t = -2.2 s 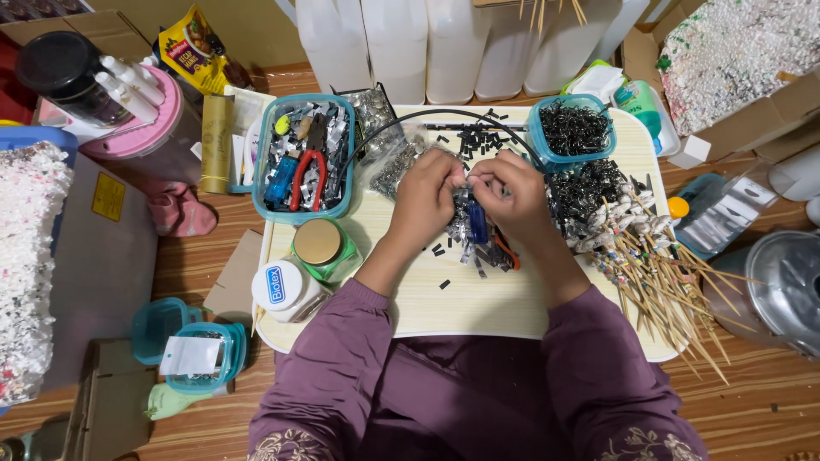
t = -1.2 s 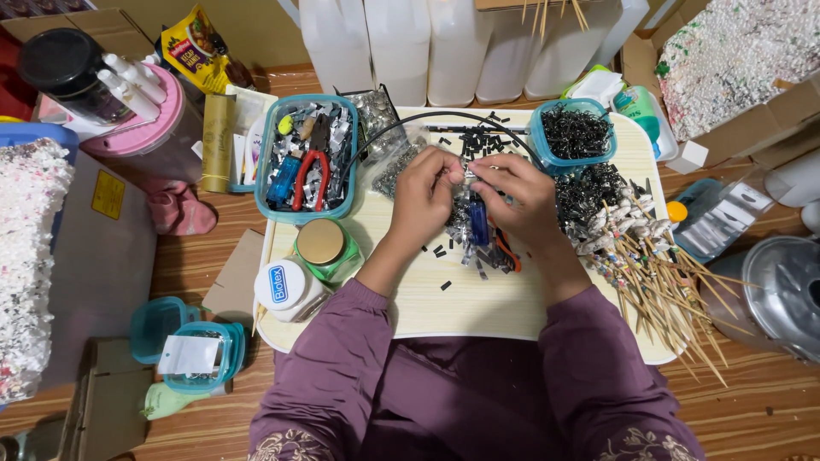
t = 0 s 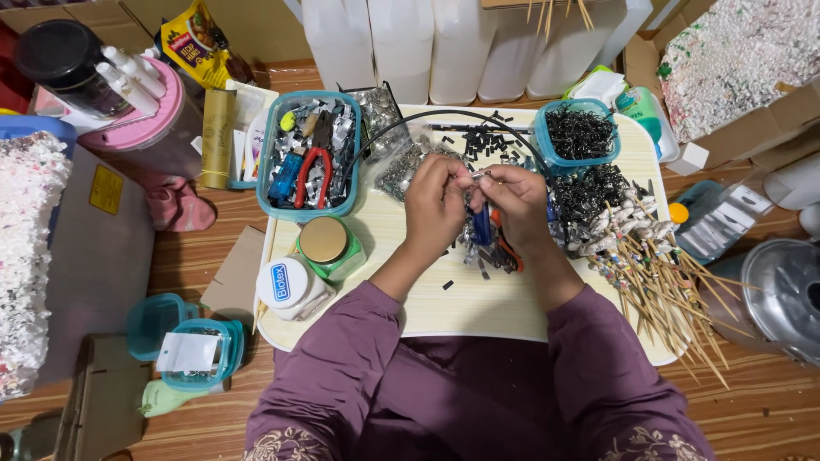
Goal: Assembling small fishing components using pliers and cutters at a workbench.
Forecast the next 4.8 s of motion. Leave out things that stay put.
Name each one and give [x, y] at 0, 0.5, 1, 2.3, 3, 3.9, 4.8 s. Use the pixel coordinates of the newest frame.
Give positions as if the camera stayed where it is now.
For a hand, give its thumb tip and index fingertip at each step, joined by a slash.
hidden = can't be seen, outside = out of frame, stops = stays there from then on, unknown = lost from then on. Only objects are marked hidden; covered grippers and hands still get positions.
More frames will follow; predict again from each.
small metal fishing swivel: [478, 175] [478, 176] [479, 173] [482, 179] [472, 167] [488, 191] [477, 184]
left hand: [469, 170]/[466, 180] [469, 168]/[467, 174] [468, 168]/[469, 174] [473, 173]/[470, 180] [462, 167]/[467, 175] [485, 182]/[479, 189] [477, 177]/[474, 181]
right hand: [481, 179]/[474, 180] [482, 183]/[477, 174] [485, 176]/[482, 171] [490, 176]/[485, 183] [484, 177]/[479, 166] [500, 178]/[490, 192] [507, 165]/[493, 171]

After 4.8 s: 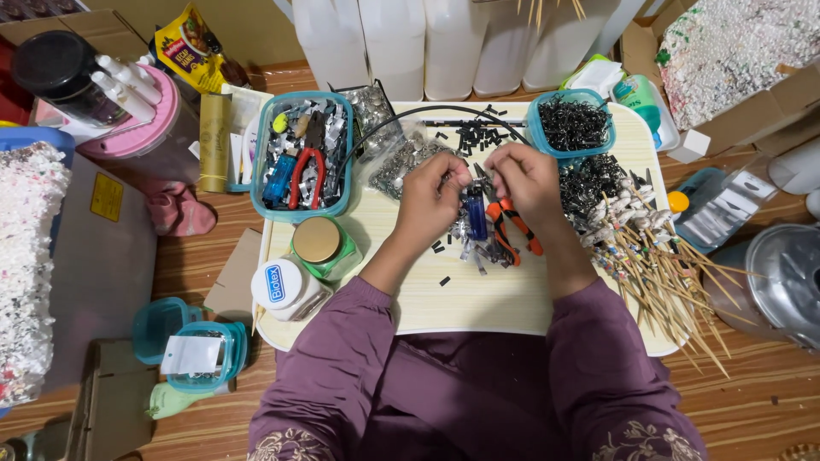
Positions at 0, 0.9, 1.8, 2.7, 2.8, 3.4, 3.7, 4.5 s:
small metal fishing swivel: [470, 181] [438, 225] [470, 162] [468, 165] [468, 165] [474, 169] [473, 168] [468, 164]
small black tubing sleeve: hidden [447, 235] [478, 164] [473, 166] [474, 167] [479, 169] [477, 169] [474, 164]
left hand: [471, 173]/[468, 178] [435, 218]/[433, 222] [467, 156]/[465, 161] [465, 161]/[463, 167] [465, 161]/[462, 167] [470, 167]/[469, 168] [470, 167]/[470, 166] [460, 162]/[461, 161]
right hand: [500, 161]/[486, 168] [458, 236]/[453, 231] [483, 173]/[480, 162] [479, 175]/[477, 168] [479, 175]/[477, 168] [491, 165]/[484, 159] [485, 173]/[482, 163] [482, 181]/[484, 171]

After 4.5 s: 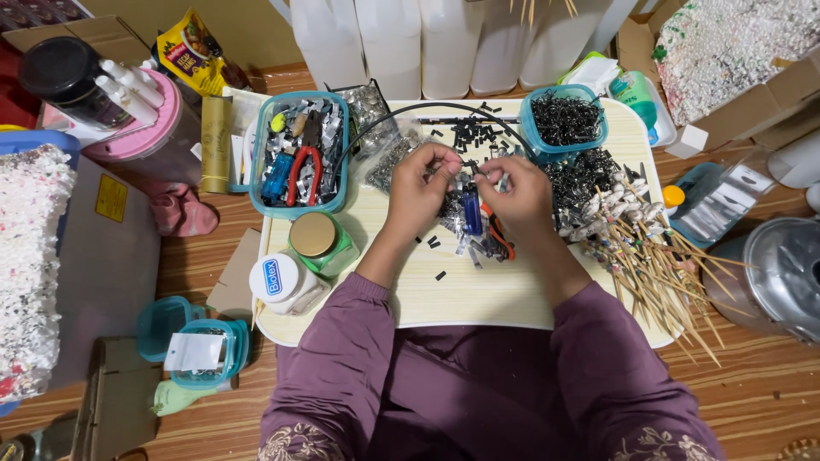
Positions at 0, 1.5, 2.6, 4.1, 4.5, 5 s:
dark blue lighter: [471, 213] [484, 185] [482, 196] stops
left hand: [457, 162]/[458, 161] [458, 159]/[457, 158] [461, 161]/[461, 161] [469, 171]/[468, 170] stops
right hand: [480, 181]/[482, 171] [502, 155]/[467, 175] [488, 165]/[470, 203] [489, 172]/[470, 206] stops

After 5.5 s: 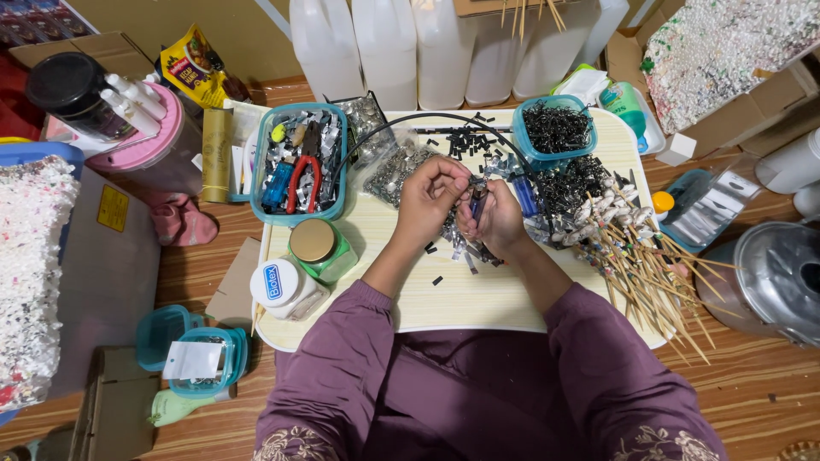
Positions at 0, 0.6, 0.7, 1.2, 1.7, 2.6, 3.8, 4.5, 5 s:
left hand: [464, 176]/[463, 175] [464, 176]/[463, 175] [464, 176]/[463, 175] [464, 177]/[463, 176] [465, 176]/[464, 175] [466, 178]/[466, 176] [466, 177]/[466, 176] [467, 177]/[465, 175] [450, 167]/[452, 166]
right hand: [486, 179]/[467, 213] [484, 182]/[465, 214] [484, 181]/[465, 215] [483, 183]/[463, 215] [484, 181]/[464, 213] [483, 183]/[464, 214] [483, 181]/[465, 213] [484, 181]/[466, 213] [493, 170]/[463, 190]

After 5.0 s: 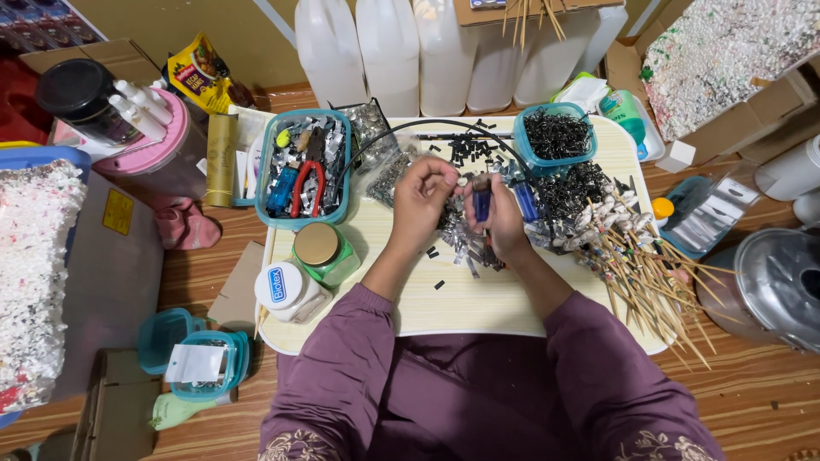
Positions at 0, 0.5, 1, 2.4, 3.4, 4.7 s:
dark blue lighter: [480, 201] [463, 205] [456, 219] stops
orange-handled long-nose pliers: hidden [480, 192] [486, 210] [467, 192] [460, 199] [460, 199]
small metal fishing swivel: [461, 175] [448, 162] [447, 165] [412, 147] [423, 153] [424, 155]
small black tubing sleeve: [468, 175] [452, 159] [451, 164] [415, 144] [425, 151] [427, 152]
left hand: [452, 172]/[454, 171] [441, 164]/[443, 166] [444, 166]/[444, 169] [396, 155]/[401, 152] [412, 156]/[419, 159] [412, 159]/[418, 159]
right hand: [495, 175]/[465, 195] [455, 208]/[465, 202] [490, 202]/[497, 208] [460, 205]/[469, 225] [453, 208]/[463, 229] [452, 212]/[465, 233]

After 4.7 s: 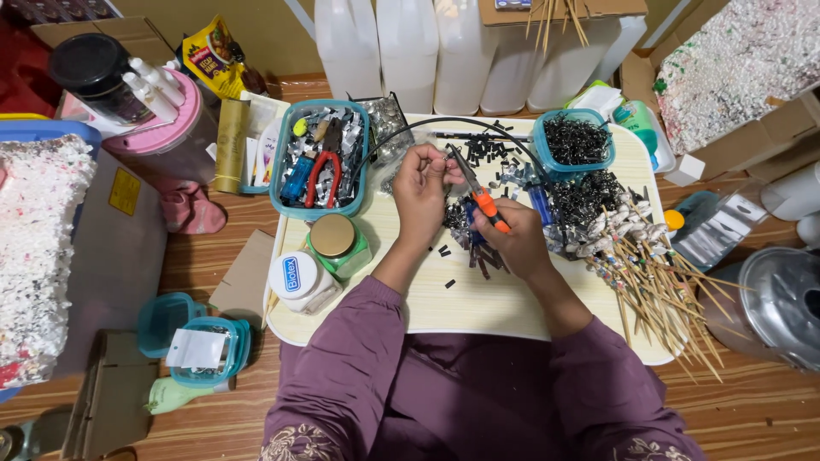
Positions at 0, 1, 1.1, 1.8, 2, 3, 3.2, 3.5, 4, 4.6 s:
orange-handled long-nose pliers: [483, 201] [486, 200] [485, 201] [498, 189] [523, 175] [513, 190] [507, 199] [499, 206] [497, 213] [497, 213]
small metal fishing swivel: [450, 154] [452, 154] [453, 154] [455, 152] [462, 160] [483, 178] [484, 179] [491, 178] hidden hidden
left hand: [437, 157]/[443, 158] [442, 156]/[448, 157] [443, 155]/[447, 158] [442, 153]/[445, 154] [454, 158]/[457, 159] [478, 173]/[478, 172] [480, 173]/[480, 173] [486, 173]/[486, 172] [534, 180]/[531, 180] [505, 159]/[507, 157]
right hand: [473, 213]/[484, 235] [480, 211]/[481, 229] [477, 212]/[486, 232] [496, 202]/[503, 218] [513, 192]/[512, 213] [507, 205]/[520, 210] [503, 216]/[518, 216] [501, 221]/[518, 212] [586, 186]/[588, 170] [551, 167]/[546, 159]

